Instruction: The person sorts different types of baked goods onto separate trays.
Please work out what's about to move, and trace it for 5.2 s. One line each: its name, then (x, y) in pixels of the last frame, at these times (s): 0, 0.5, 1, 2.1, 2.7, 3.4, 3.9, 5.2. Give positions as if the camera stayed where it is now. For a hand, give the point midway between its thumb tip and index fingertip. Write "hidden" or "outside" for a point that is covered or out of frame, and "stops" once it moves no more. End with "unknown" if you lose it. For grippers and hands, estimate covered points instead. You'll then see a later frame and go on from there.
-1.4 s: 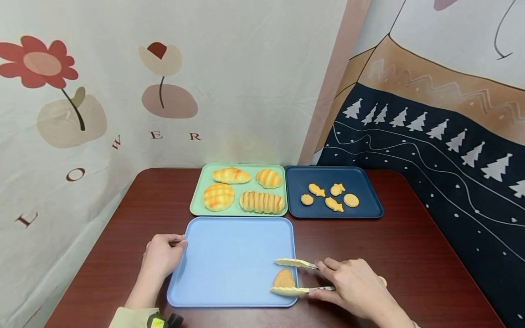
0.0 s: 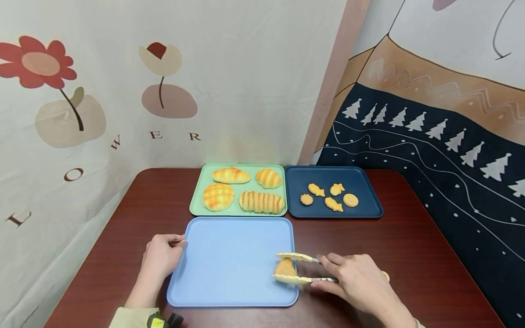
heart-shaped cookie: (285, 268) (290, 255) (295, 238) (299, 206) (301, 196) (300, 185) stops
metal tongs with pale yellow tips: (313, 270) (318, 258) (322, 243) (324, 210) (324, 200) (320, 191) stops
right hand: (308, 275) (314, 262) (318, 246) (321, 213) (321, 201) (316, 192) (314, 190) (313, 189)

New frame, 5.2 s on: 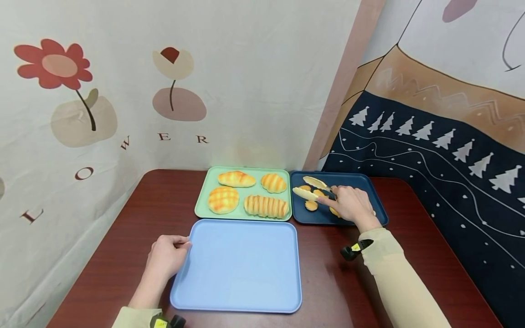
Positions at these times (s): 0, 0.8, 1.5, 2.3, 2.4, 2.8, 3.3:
metal tongs with pale yellow tips: (325, 193) (329, 194) (332, 213) (345, 252) (346, 254) (347, 259) (347, 264)
right hand: (318, 194) (324, 195) (329, 213) (341, 251) (342, 253) (343, 259) (343, 262)

